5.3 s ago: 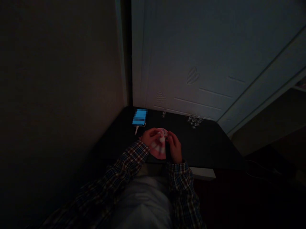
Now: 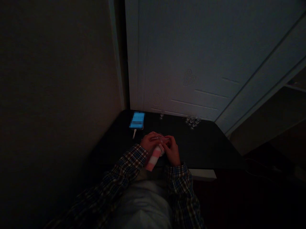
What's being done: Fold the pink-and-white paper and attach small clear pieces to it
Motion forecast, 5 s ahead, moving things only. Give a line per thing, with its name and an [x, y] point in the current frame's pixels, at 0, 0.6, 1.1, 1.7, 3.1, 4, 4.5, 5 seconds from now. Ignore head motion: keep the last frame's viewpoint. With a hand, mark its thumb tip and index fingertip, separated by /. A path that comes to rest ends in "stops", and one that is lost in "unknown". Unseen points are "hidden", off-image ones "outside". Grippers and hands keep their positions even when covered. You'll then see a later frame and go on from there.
left hand: [162, 142]/[163, 139] [161, 140]/[161, 137] [162, 142]/[161, 139] [161, 140]/[161, 137] [159, 138]/[162, 137] [162, 143]/[163, 140] [161, 140]/[161, 136] [158, 137]/[159, 133]
right hand: [163, 144]/[165, 138] [165, 143]/[162, 140] [165, 143]/[164, 141] [162, 143]/[161, 140] [162, 143]/[160, 143] [163, 143]/[164, 137] [165, 142]/[166, 138] [165, 142]/[166, 139]

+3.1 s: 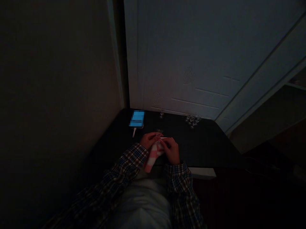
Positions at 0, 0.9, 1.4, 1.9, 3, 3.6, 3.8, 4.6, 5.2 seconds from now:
left hand: [159, 137]/[162, 136] [162, 141]/[163, 138] [161, 139]/[161, 135] [158, 135]/[158, 132] [161, 141]/[162, 141] [162, 142]/[164, 142] [162, 143]/[164, 143] [158, 135]/[161, 137] [158, 135]/[161, 133]
right hand: [162, 142]/[160, 142] [163, 141]/[164, 135] [165, 140]/[166, 137] [165, 141]/[166, 137] [164, 142]/[165, 137] [163, 142]/[164, 138] [162, 143]/[165, 140] [165, 141]/[168, 138] [164, 141]/[167, 136]

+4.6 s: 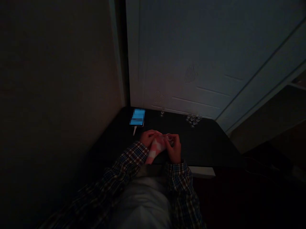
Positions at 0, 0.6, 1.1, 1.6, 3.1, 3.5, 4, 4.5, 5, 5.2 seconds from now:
left hand: [158, 134]/[161, 135] [158, 133]/[161, 131] [162, 141]/[163, 135] [159, 135]/[161, 134] [159, 138]/[161, 136] [158, 138]/[161, 134] [158, 135]/[161, 130] [158, 134]/[158, 130] [161, 136]/[161, 133] [161, 138]/[161, 132]

